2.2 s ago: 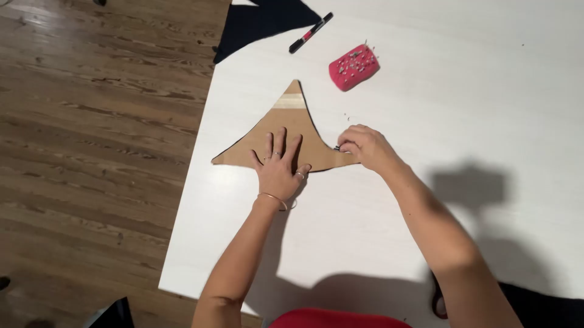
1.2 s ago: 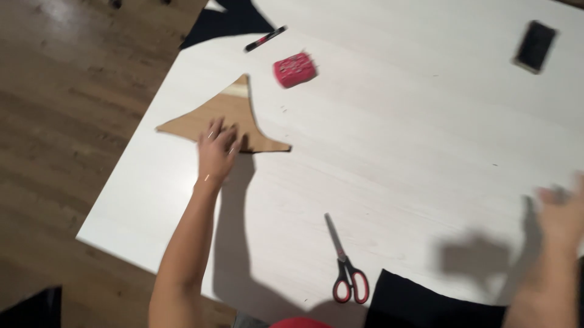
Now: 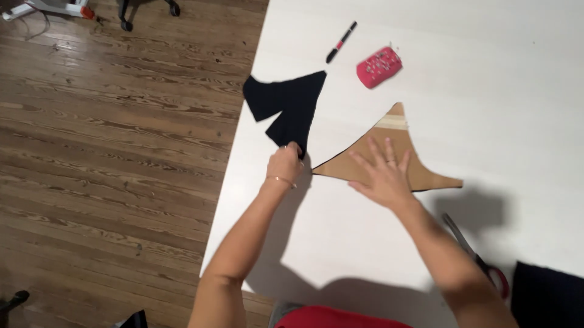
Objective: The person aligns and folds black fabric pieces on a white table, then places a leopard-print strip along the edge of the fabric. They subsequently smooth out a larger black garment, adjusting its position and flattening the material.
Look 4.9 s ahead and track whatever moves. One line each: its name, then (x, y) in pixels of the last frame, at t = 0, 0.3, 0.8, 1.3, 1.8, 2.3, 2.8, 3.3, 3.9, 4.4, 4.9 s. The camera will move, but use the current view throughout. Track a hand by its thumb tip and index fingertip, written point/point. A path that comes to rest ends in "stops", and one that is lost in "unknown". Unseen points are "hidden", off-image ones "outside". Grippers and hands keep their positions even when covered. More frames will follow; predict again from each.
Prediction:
brown cardboard pattern: (388, 157) (418, 150) (434, 134) stops
black triangular fabric piece: (290, 105) (314, 159) (320, 175) (308, 186) (304, 183) (304, 183) (301, 186) (305, 183) (297, 185) stops
left hand: (299, 163)/(299, 154) (359, 214)/(350, 198) (319, 180)/(304, 155) (256, 228)/(261, 201) (289, 219)/(289, 212) (289, 207)/(286, 209) (291, 221)/(284, 212) (305, 184)/(312, 169) (311, 209)/(313, 209) (318, 210)/(317, 209) (316, 220)/(316, 218)
right hand: (350, 185)/(350, 153) (395, 189)/(390, 162) (330, 240)/(338, 204) (366, 244)/(379, 215) (302, 214)/(302, 213) (304, 209)/(295, 203) (306, 233)/(303, 226) (364, 190)/(372, 188) (362, 199)/(368, 198) (366, 196)/(372, 196) (345, 212)/(350, 186)

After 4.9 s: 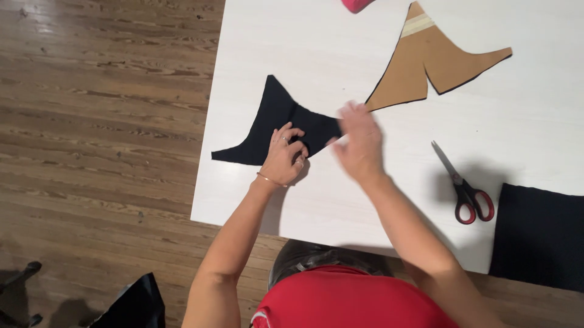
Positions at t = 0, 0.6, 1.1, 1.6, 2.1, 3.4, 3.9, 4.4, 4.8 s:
brown cardboard pattern: (424, 58) (426, 55) (543, 0) (576, 32) stops
black triangular fabric piece: (281, 121) (280, 119) (283, 122) (283, 122) (283, 122) (283, 122) (283, 122) (277, 127) (280, 134)
black triangular fabric piece: hidden hidden (446, 53) (432, 55) (438, 56) (420, 96) (409, 107) stops
left hand: (304, 159)/(304, 156) (342, 124)/(348, 122) (386, 115)/(392, 99) (375, 102)/(363, 99) (379, 105)/(370, 97) (372, 145)/(365, 142) (282, 154)/(280, 150) (238, 160)/(227, 159) (246, 172)/(237, 171)
right hand: (332, 145)/(336, 116) (386, 110)/(376, 89) outside outside (422, 118)/(438, 68) (491, 101)/(517, 65) (425, 111)/(419, 104) (344, 128)/(353, 131) (335, 136)/(346, 126)

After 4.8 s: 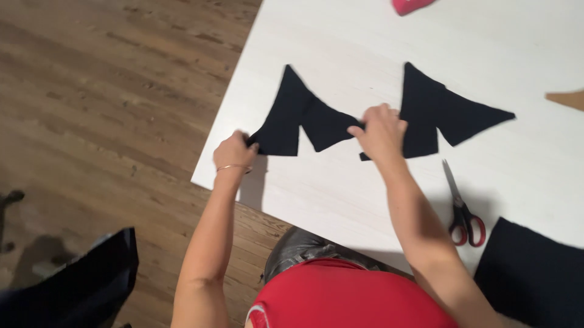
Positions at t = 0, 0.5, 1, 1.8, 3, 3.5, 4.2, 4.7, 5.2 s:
black triangular fabric piece: (298, 116) (380, 113) (442, 116) (437, 115) (437, 118) (437, 118) (443, 113) (437, 107) (430, 114)
left hand: (256, 146)/(247, 143) (317, 93)/(300, 84) (392, 153)/(378, 146) (394, 156)/(391, 149) (405, 89)/(416, 81) (425, 73)/(424, 74) (399, 142)/(399, 136) (391, 152)/(389, 142) (372, 160)/(366, 155)
right hand: (352, 130)/(365, 123) (444, 57)/(450, 49) (502, 123)/(505, 115) (427, 76)/(428, 69) (453, 99)/(453, 91) (438, 80)/(440, 74) (444, 70)/(448, 63) (396, 155)/(400, 124) (454, 113)/(441, 108)

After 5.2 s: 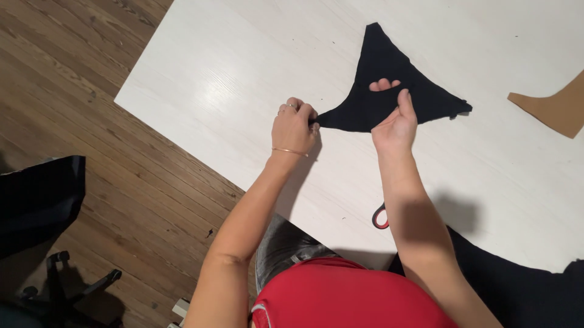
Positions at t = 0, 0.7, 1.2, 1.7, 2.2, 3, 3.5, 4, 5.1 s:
black triangular fabric piece: (383, 87) (389, 84) (393, 80) (392, 79) (393, 80) (394, 82) (397, 79) (380, 85) (258, 44)
left hand: (316, 125)/(311, 119) (360, 118)/(356, 103) (363, 108)/(367, 99) (360, 106)/(360, 93) (362, 107)/(359, 95) (365, 105)/(357, 89) (378, 109)/(370, 90) (322, 94)/(308, 82) (293, 76)/(285, 44)
right hand: (406, 89)/(395, 81) (370, 108)/(363, 110) (377, 103)/(372, 104) (377, 109)/(373, 103) (372, 108)/(372, 103) (400, 113)/(389, 111) (382, 103)/(380, 101) (391, 86)/(394, 81) (353, 85)/(377, 50)

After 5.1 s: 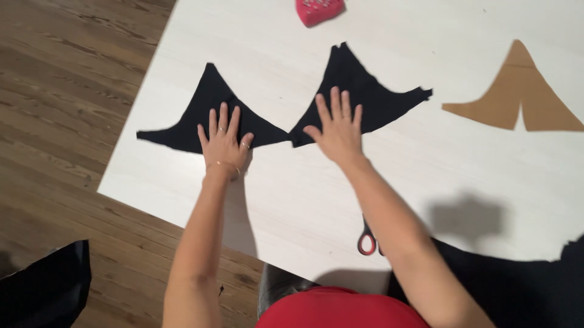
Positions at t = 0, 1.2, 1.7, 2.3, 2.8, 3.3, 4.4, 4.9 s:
black triangular fabric piece: (214, 114) (199, 108) (199, 108) (199, 108) (192, 108) (185, 108) outside outside
black triangular fabric piece: (351, 96) (307, 123) (326, 157) (284, 178) (199, 102) (192, 110) outside outside
pink pincushion: (319, 9) (319, 9) (319, 9) (319, 9) (319, 9) (319, 9) (423, 8) (480, 24)
left hand: (250, 133)/(237, 108) (274, 139)/(276, 131) (275, 183)/(276, 163) (251, 204)/(252, 171) (155, 118)/(157, 77) (181, 118)/(161, 85) outside outside
right hand: (305, 129)/(318, 96) (351, 103)/(320, 88) (397, 129)/(353, 102) (330, 149)/(318, 141) (252, 118)/(263, 106) (208, 137)/(213, 104) outside outside

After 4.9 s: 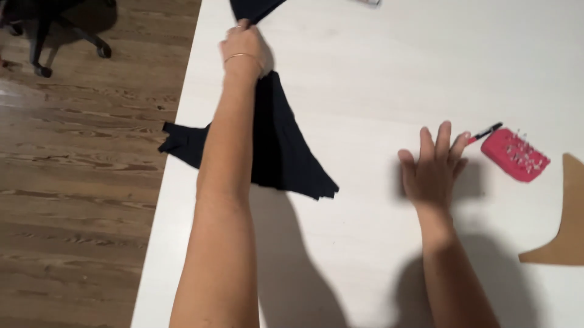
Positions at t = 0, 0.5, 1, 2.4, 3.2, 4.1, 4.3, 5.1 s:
black bra top with leopard-print band: (255, 9) (451, 249) outside outside outside outside outside (281, 299)
black marker with red label: (476, 138) (495, 176) (512, 211) stops
left hand: (254, 48)/(256, 37) (447, 257)/(455, 242) outside outside (272, 305)/(271, 287) outside outside/(249, 321) (138, 325)/outside
right hand: (403, 153)/(423, 131) (404, 261)/(466, 225) outside outside/(339, 297) (313, 201)/(322, 206) (340, 234)/(345, 190) (376, 299)/(373, 273) outside

